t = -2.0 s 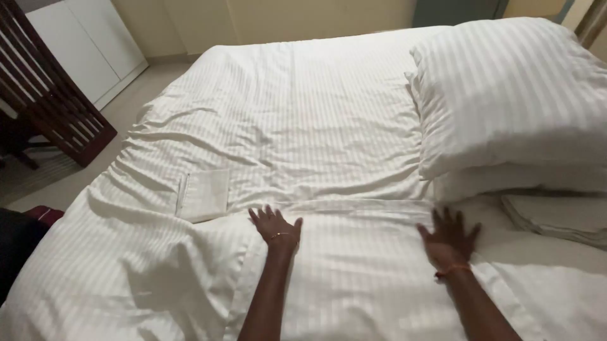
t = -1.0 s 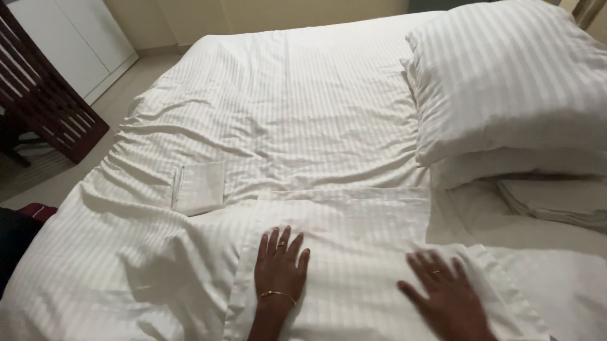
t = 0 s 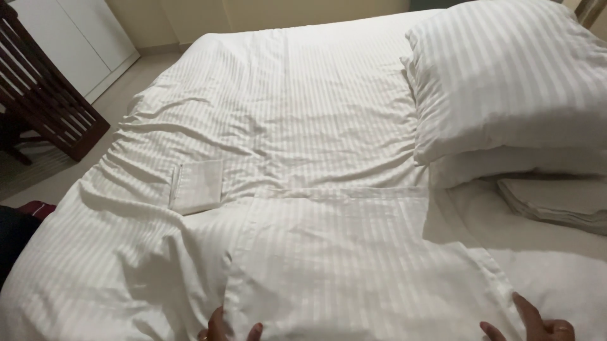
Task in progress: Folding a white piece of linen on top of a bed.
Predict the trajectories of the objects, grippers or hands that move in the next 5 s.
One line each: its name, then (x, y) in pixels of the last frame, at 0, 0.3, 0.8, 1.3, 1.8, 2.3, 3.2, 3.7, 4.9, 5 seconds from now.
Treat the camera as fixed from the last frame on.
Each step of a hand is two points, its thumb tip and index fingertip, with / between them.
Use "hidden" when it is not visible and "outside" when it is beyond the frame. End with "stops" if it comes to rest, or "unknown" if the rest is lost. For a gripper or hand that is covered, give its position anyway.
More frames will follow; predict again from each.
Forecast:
white striped pillowcase: (365, 284) (362, 282) (370, 285) (365, 276) (361, 247) (359, 142) (353, 280) (352, 279) (347, 278) (350, 283)
left hand: (252, 323)/(218, 311) (253, 270)/(239, 266) (248, 219)/(249, 219) (229, 205)/(230, 195) (207, 135)/(205, 125) (153, 145)/(155, 131) (173, 325)/(171, 311) (230, 278)/(219, 268) (235, 201)/(226, 191) (239, 206)/(232, 197)
right hand: (491, 322)/(520, 294) (475, 281)/(478, 270) (444, 216)/(443, 207) (466, 192)/(460, 190) (483, 107)/(481, 99) unknown

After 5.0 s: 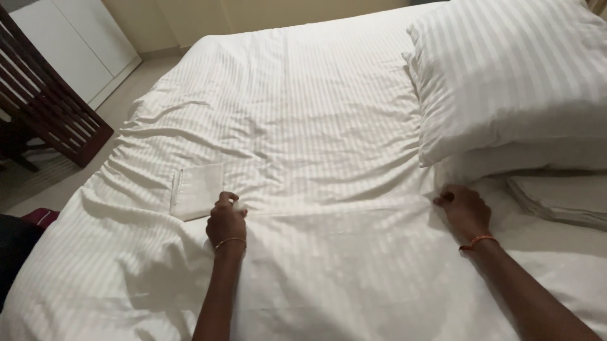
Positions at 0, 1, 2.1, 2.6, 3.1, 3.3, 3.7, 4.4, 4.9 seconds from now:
white striped pillowcase: (356, 284) (362, 235) (369, 279) (376, 283) (373, 292) (374, 293) (375, 292) (373, 297) (381, 295)
left hand: (241, 209)/(234, 200) (218, 145)/(207, 142) outside/(205, 333) (237, 331)/(227, 325) (214, 301)/(207, 299) (256, 213)/(242, 224) (264, 207)/(259, 213) (259, 212)/(252, 200) (376, 268)/(370, 245)
right hand: (436, 198)/(440, 201) (460, 97)/(464, 98) unknown

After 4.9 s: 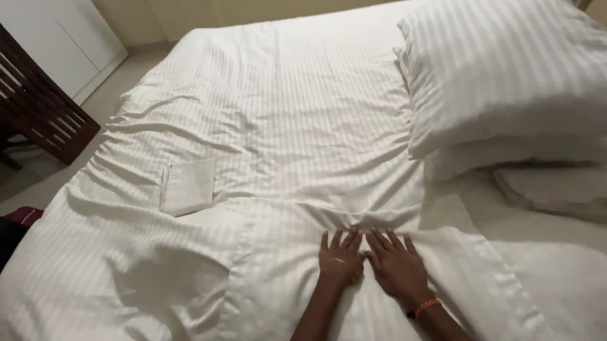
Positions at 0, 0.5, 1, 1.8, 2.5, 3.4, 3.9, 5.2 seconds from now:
left hand: (366, 257)/(360, 236) (363, 247)/(342, 217) (304, 215)/(282, 201) (370, 337)/(362, 306) (307, 336)/(285, 295) (370, 317)/(351, 280) (294, 268)/(277, 247) (358, 235)/(351, 216)
right hand: (369, 255)/(369, 234) (384, 233)/(391, 212) (433, 223)/(440, 200) (374, 339)/(376, 301) outside/(462, 299) (394, 333)/(407, 289) (493, 308)/(499, 260) (373, 235)/(373, 214)

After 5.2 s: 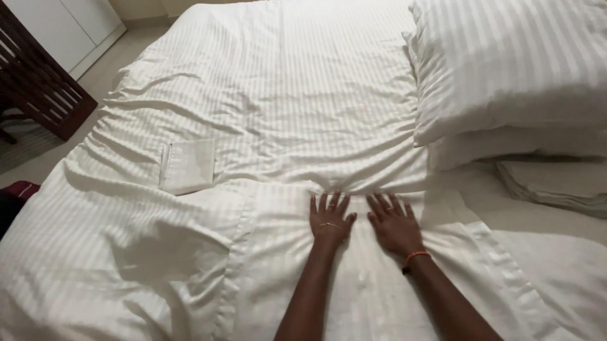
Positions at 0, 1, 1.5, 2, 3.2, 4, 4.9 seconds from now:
left hand: (354, 215)/(348, 197) (372, 284)/(366, 256) (348, 286)/(341, 254) (294, 285)/(284, 251) (339, 278)/(335, 248) (357, 258)/(348, 232) (321, 208)/(302, 185)
right hand: (369, 215)/(370, 195) (369, 279)/(369, 258) (401, 294)/(416, 257) (461, 304)/(476, 264) (392, 303)/(404, 259) (371, 270)/(369, 253) (403, 207)/(408, 182)

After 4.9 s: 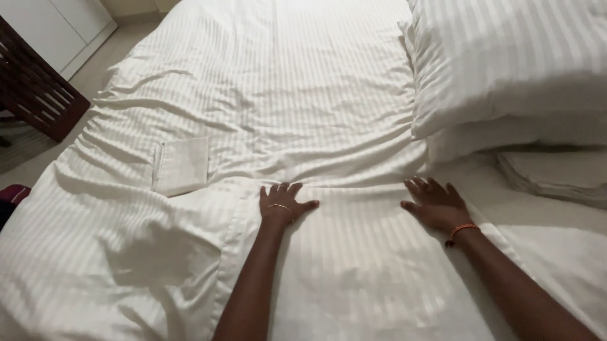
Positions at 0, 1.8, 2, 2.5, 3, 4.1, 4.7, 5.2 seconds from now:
white striped pillowcase: (365, 265) hidden (370, 254) (371, 257) (374, 263) (368, 260) stops

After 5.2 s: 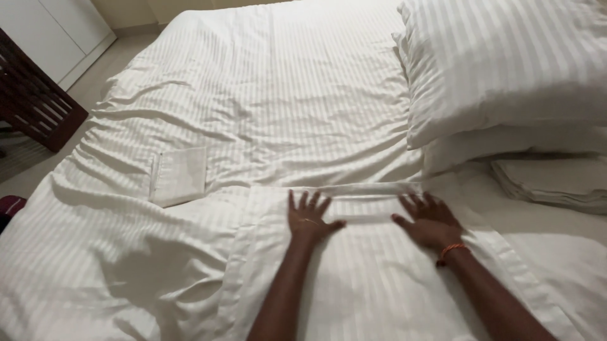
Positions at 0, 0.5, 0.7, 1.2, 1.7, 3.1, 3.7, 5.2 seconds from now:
left hand: (346, 226)/(329, 200) (331, 213)/(314, 178) (377, 268)/(362, 235) (339, 290)/(329, 257) (286, 296)/(269, 259) (310, 245)/(292, 227) (359, 228)/(355, 207) (372, 264)/(355, 238)
right hand: (392, 217)/(400, 193) (403, 223)/(404, 196) (369, 276)/(364, 245) (393, 299)/(406, 264) (458, 313)/(481, 273) (428, 251)/(448, 225) (357, 225)/(354, 201) (376, 265)/(376, 237)

